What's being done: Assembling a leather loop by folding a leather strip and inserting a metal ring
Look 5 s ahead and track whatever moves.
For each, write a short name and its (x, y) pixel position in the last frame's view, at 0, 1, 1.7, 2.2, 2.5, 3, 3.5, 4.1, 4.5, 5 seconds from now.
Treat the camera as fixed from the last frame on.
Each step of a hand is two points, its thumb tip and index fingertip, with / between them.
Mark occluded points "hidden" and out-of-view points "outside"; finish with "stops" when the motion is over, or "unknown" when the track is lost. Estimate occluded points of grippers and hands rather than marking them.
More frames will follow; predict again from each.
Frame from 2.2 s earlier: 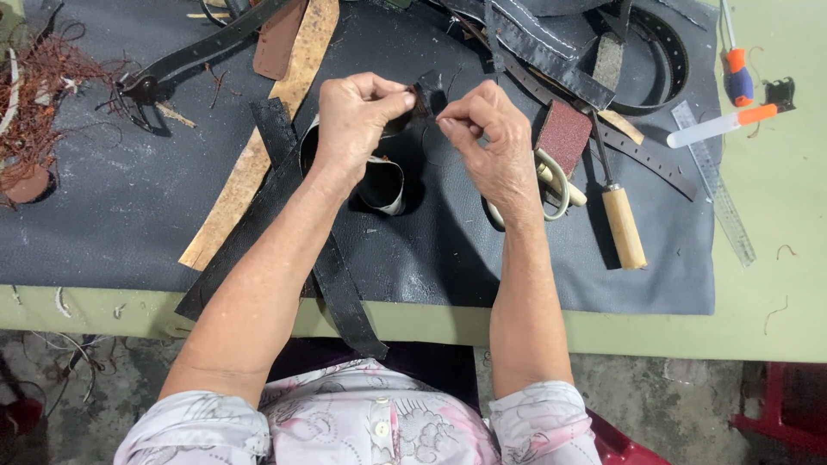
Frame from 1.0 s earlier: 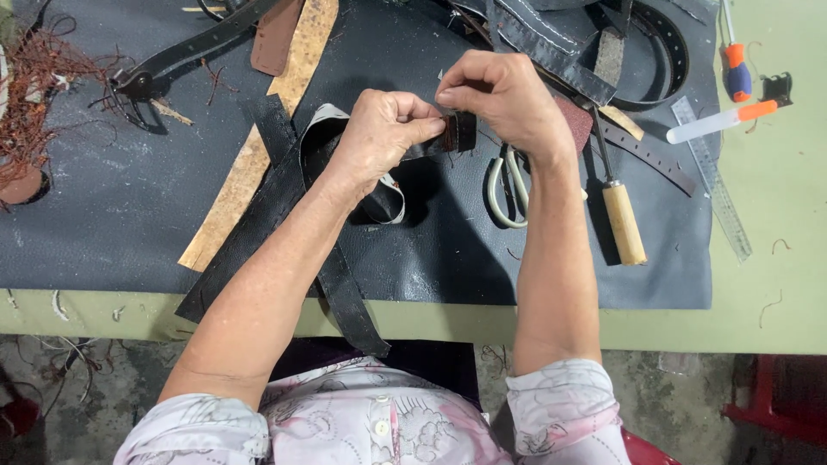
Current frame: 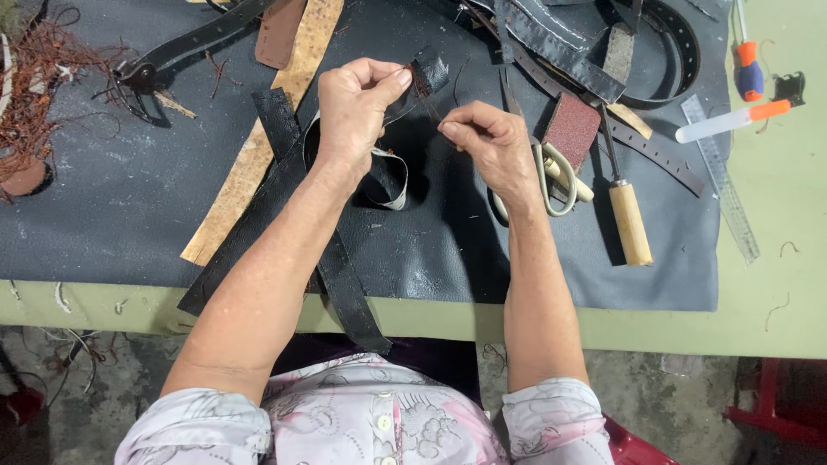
black leather strip with white backing: (382, 171) (390, 187) (388, 172) (394, 173) (395, 179) (394, 176) (393, 166) (400, 177) (397, 169) (394, 167)
reddish-brown thread: (428, 98) (451, 117) (430, 97) (440, 101) (449, 111) (445, 98) (428, 88) (455, 109) (438, 85) (422, 76)
left hand: (410, 73)/(409, 76) (443, 115)/(442, 118) (420, 81)/(418, 77) (428, 94)/(430, 88) (443, 113)/(444, 113) (437, 94)/(434, 91) (415, 76)/(413, 76) (448, 110)/(445, 112) (427, 79)/(429, 78) (411, 70)/(413, 67)
right hand: (442, 127)/(442, 131) (444, 79)/(444, 85) (438, 117)/(441, 126) (457, 108)/(456, 115) (452, 80)/(449, 86) (445, 85)/(446, 90) (440, 116)/(443, 122) (443, 74)/(445, 82) (443, 91)/(442, 90) (457, 90)/(466, 92)

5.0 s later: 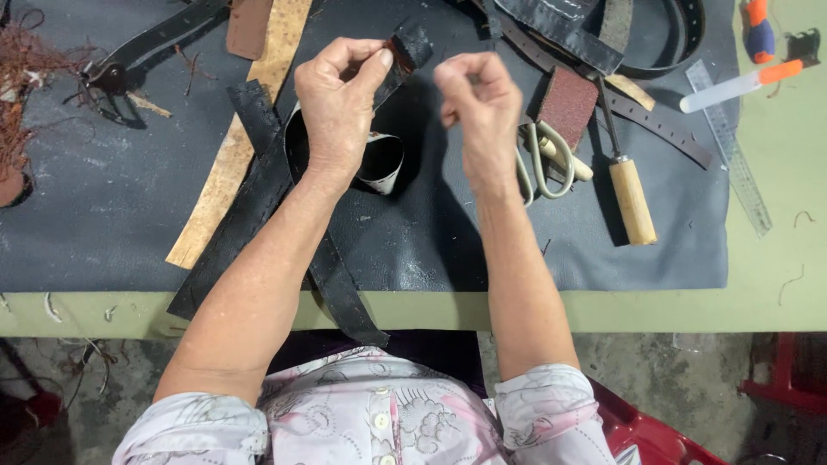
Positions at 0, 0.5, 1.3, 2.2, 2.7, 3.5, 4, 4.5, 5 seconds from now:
black leather strip with white backing: (379, 155) (388, 160) (388, 154) (382, 153) (382, 157) (403, 151) (410, 149) stops
reddish-brown thread: (402, 57) (412, 69) (421, 87) (401, 72) (408, 80) (421, 81) (427, 90) (436, 85) (443, 83)
left hand: (389, 51)/(391, 48) (397, 60)/(400, 63) (410, 77)/(406, 85) (381, 66)/(382, 75) (395, 72)/(394, 79) (406, 88)/(401, 74) (423, 84)/(430, 87) (430, 82)/(438, 92) (419, 81)/(449, 88)
right hand: (440, 70)/(449, 71) (421, 87)/(434, 99) (426, 100)/(436, 106) (477, 56)/(470, 50) (420, 87)/(414, 88) (457, 64)/(449, 66) (440, 77)/(421, 80) (440, 81)/(441, 80) (449, 76)/(448, 74)

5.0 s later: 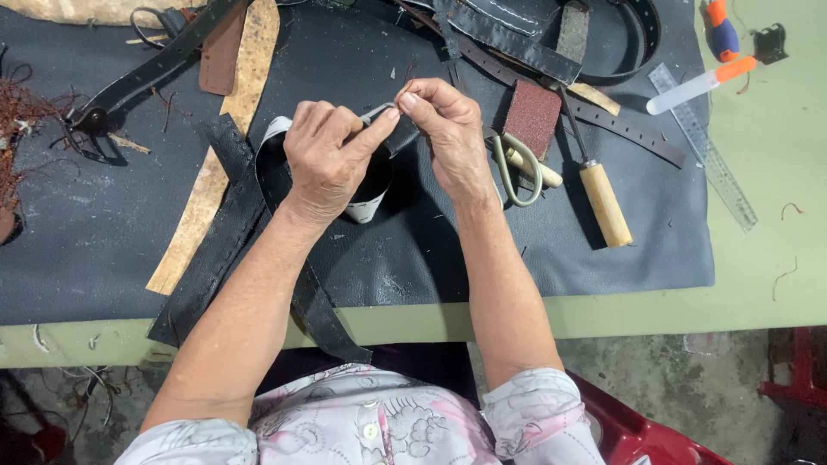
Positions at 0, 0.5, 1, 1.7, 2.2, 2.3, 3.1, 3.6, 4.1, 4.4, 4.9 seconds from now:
black leather strip with white backing: (371, 174) (363, 168) (357, 163) (356, 163) (359, 164) (361, 163) (353, 164) stops
reddish-brown thread: (395, 107) (380, 109) (381, 113) (375, 111) (382, 108) (382, 108) (377, 106) (372, 117) stops
left hand: (371, 107)/(398, 112) (364, 106)/(357, 111) (373, 119)/(363, 88) (366, 113)/(362, 95) (379, 118)/(370, 104) (381, 121)/(375, 111) (372, 116)/(364, 103) (375, 130)/(368, 112) (367, 119)/(359, 100) (370, 125)/(370, 101) (369, 128)/(375, 105)
right hand: (402, 100)/(402, 98) (392, 102)/(392, 99) (390, 102)/(390, 102) (383, 102)/(384, 104) (389, 98)/(388, 102) (388, 98)/(389, 103) (384, 103)/(380, 103) (375, 122)/(379, 122) (383, 104)/(379, 106) (377, 110)/(378, 114) (379, 110)/(378, 113)

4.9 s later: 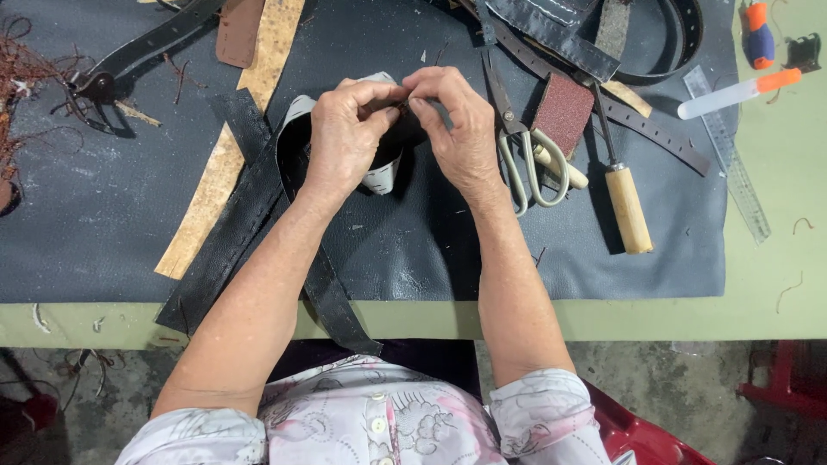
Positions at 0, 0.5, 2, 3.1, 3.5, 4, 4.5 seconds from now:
left hand: (398, 114)/(408, 90) (398, 117)/(405, 107) (401, 113)/(406, 102) (414, 114)/(410, 110) (400, 109)/(397, 111) (394, 103)/(391, 105) (391, 105)/(388, 106)
right hand: (416, 97)/(414, 100) (418, 92)/(413, 92) (414, 98)/(417, 105) (415, 96)/(417, 107) (427, 105)/(420, 77) (436, 98)/(429, 90) (429, 97)/(434, 103)

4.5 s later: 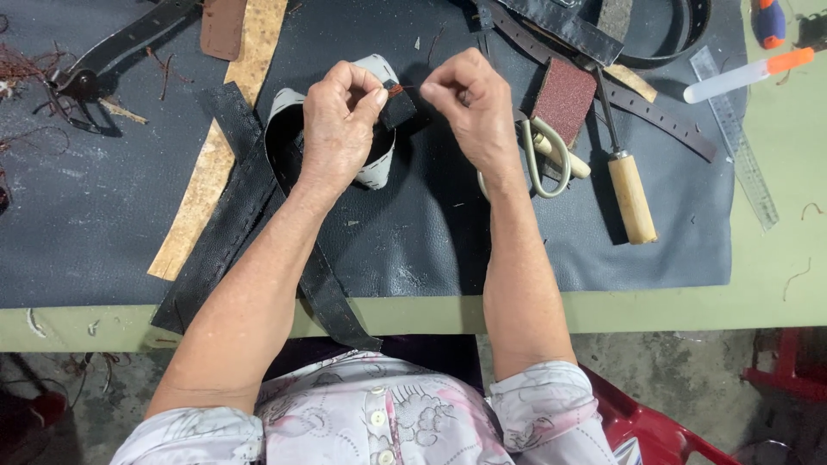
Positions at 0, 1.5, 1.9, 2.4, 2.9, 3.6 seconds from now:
left hand: (383, 95)/(379, 96) (380, 102)/(393, 69) (391, 107)/(390, 98) (387, 97)/(385, 100) (376, 99)/(384, 90) (376, 97)/(372, 104)
right hand: (422, 86)/(427, 92) (399, 94)/(396, 91) (392, 99)/(392, 101) (407, 95)/(398, 90) (416, 81)/(415, 63) (400, 102)/(395, 95)

